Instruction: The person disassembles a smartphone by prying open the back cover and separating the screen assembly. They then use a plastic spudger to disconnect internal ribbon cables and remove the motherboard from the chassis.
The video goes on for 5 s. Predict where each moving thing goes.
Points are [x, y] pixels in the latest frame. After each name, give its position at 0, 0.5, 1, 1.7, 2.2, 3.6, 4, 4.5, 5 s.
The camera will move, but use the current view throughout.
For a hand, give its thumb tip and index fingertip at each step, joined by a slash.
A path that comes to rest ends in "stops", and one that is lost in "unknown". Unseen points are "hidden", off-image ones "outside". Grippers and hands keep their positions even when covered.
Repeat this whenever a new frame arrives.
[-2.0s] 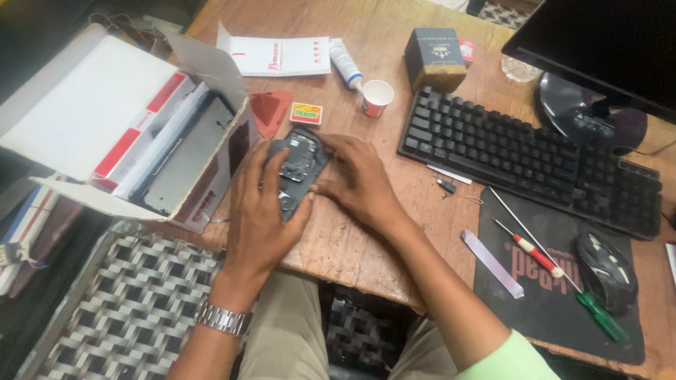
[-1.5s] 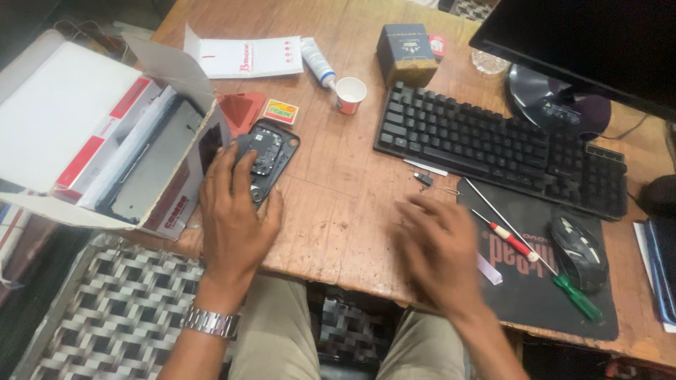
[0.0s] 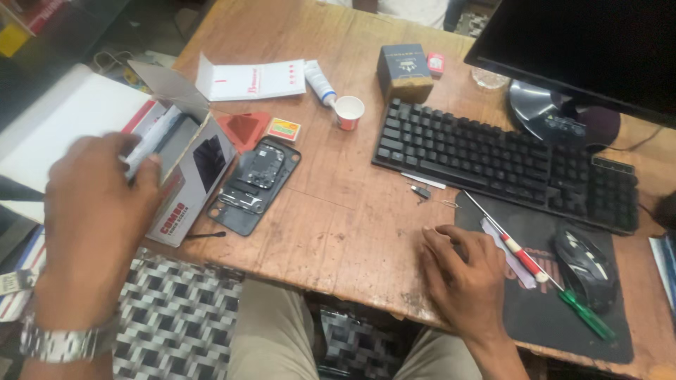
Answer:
black smartphone with exposed back: hidden hidden hidden [109, 120] hidden [327, 224] [328, 225] [342, 225] [346, 208]
white phone back cover: hidden hidden hidden hidden hidden [363, 221] [367, 223] [412, 233] [419, 238]
silver-backed phone screen panel: [171, 151] [174, 151] [175, 151] [136, 142] [296, 170] [429, 257] [424, 292] stops
left hand: [150, 160]/[134, 145] [161, 170]/[142, 162] [161, 178]/[145, 163] [128, 130]/[105, 116] [274, 176]/[276, 165] [338, 224]/[327, 208] [340, 225]/[330, 207] [334, 229]/[324, 207] [323, 206]/[333, 186]
right hand: [424, 254]/[429, 235] [424, 256]/[429, 237] [424, 253]/[428, 235] [425, 251]/[428, 233] [427, 252]/[431, 232] [461, 262]/[463, 264] [445, 251]/[452, 243] [435, 250]/[437, 239] [411, 259]/[417, 232]

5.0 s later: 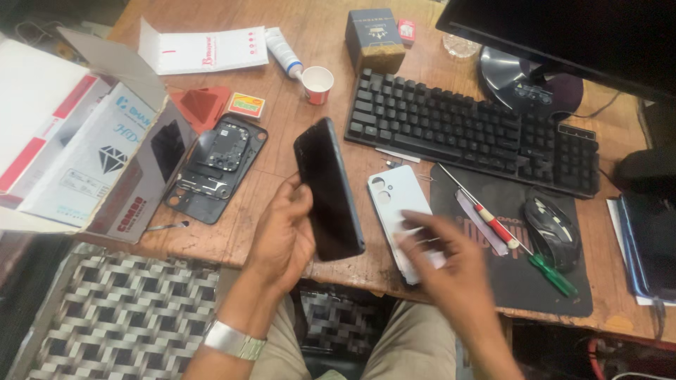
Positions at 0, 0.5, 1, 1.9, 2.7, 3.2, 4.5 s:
black smartphone with exposed back: [328, 190] [328, 192] [325, 192] [326, 181] [332, 187] [334, 188] [341, 211]
white phone back cover: [406, 220] [407, 205] stops
left hand: [305, 188]/[314, 167] [299, 162]/[359, 158] [282, 163]/[348, 157] [325, 160]/[290, 118] [334, 161]/[309, 119] [339, 160]/[314, 119] [360, 185]/[335, 138]
right hand: [397, 240]/[402, 213] [358, 249]/[365, 214] [353, 251]/[360, 216] [361, 229]/[353, 211] [357, 209]/[349, 203] [360, 208]/[352, 199] [371, 184]/[363, 175]

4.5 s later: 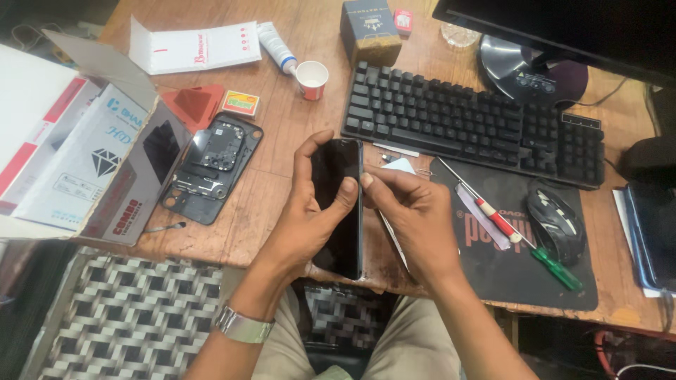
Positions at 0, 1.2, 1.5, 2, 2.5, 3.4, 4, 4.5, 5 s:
black smartphone with exposed back: [338, 209] [334, 215] [335, 209] [337, 204] [339, 205] [333, 195] [330, 193] [326, 188] [325, 185]
left hand: [356, 182]/[329, 133] [353, 190]/[329, 144] [351, 183]/[325, 137] [355, 179]/[329, 134] [355, 177]/[330, 135] [346, 164]/[319, 128] [356, 180]/[314, 127] [340, 167]/[298, 128] [329, 163]/[287, 130]
right hand: [368, 180]/[359, 171] [366, 168]/[359, 184] [364, 166]/[357, 178] [366, 169]/[359, 176] [367, 173]/[359, 175] [366, 240]/[357, 217] [365, 262]/[353, 221] [365, 260]/[360, 215] [372, 245]/[366, 213]

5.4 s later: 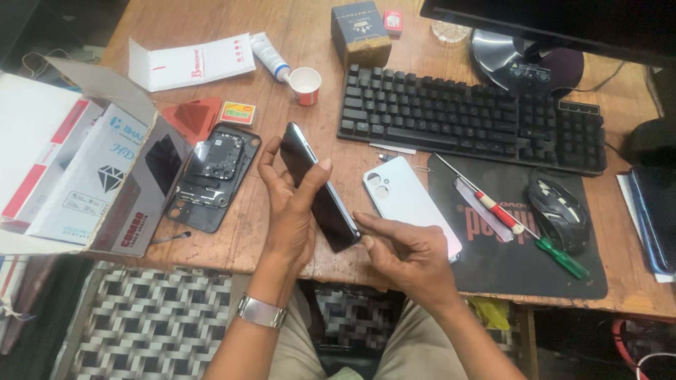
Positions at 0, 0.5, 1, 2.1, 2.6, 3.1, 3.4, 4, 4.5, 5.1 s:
black smartphone with exposed back: [320, 188] [322, 186] [323, 186] [319, 191] [304, 187] [306, 185] [307, 185] [307, 184] [304, 183] [295, 183]
left hand: [324, 166]/[280, 138] [330, 166]/[279, 135] [333, 169]/[279, 134] [352, 205]/[278, 125] [332, 230]/[246, 137] [333, 229]/[253, 130] [334, 231]/[254, 129] [333, 222]/[259, 129] [334, 218]/[264, 121] [317, 200]/[258, 126]
right hand: [368, 240]/[361, 216] [370, 247]/[363, 216] [371, 248]/[364, 216] [357, 254]/[354, 223] [344, 252]/[343, 214] [342, 252]/[341, 213] [342, 253]/[341, 213] [348, 237]/[339, 209] [339, 239]/[340, 210] [339, 226]/[339, 208]

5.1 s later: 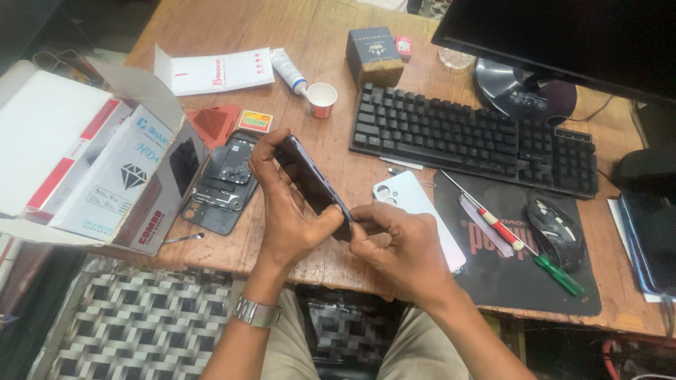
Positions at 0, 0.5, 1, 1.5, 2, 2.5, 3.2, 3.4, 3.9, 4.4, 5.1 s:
black smartphone with exposed back: [313, 188] [322, 188] [319, 188] [314, 185] [321, 185] [321, 184] [316, 183] [315, 186] [320, 189] [327, 194] [330, 190]
left hand: [333, 206]/[282, 131] [347, 211]/[280, 129] [354, 229]/[274, 139] [276, 190]/[329, 145] [256, 168]/[329, 133] [286, 163]/[316, 141] [328, 174]/[258, 156] [335, 171]/[260, 160] [337, 173]/[267, 160] [338, 178]/[276, 161] [360, 227]/[273, 147]
right hand: [353, 232]/[353, 214] [367, 246]/[356, 213] [369, 249]/[352, 214] [329, 271]/[337, 205] [340, 259]/[354, 199] [347, 250]/[360, 201] [372, 235]/[367, 211] [377, 231]/[370, 208] [377, 231]/[369, 212] [378, 237]/[378, 212] [381, 244]/[377, 212]

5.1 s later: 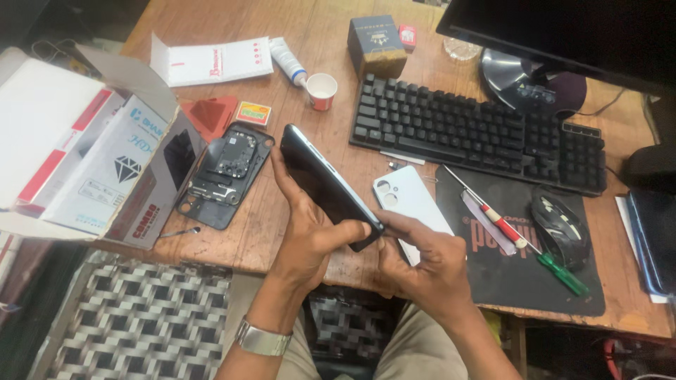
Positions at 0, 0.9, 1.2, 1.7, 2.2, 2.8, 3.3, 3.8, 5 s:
black smartphone with exposed back: [331, 188] [339, 196] [346, 209] [328, 193] [334, 195] stops
left hand: [361, 226]/[273, 144] [367, 241]/[291, 152] [377, 247]/[317, 169] [385, 204]/[280, 146] [389, 205]/[292, 154] [376, 201]/[286, 145] [372, 224]/[290, 145] [368, 241]/[287, 152] [366, 233]/[284, 150]
right hand: [382, 243]/[379, 211] [385, 250]/[385, 222] [390, 250]/[387, 238] [387, 257]/[379, 230] [387, 256]/[380, 235] [382, 260]/[395, 240] [381, 261]/[393, 231] [379, 256]/[400, 238] [378, 259]/[391, 223]

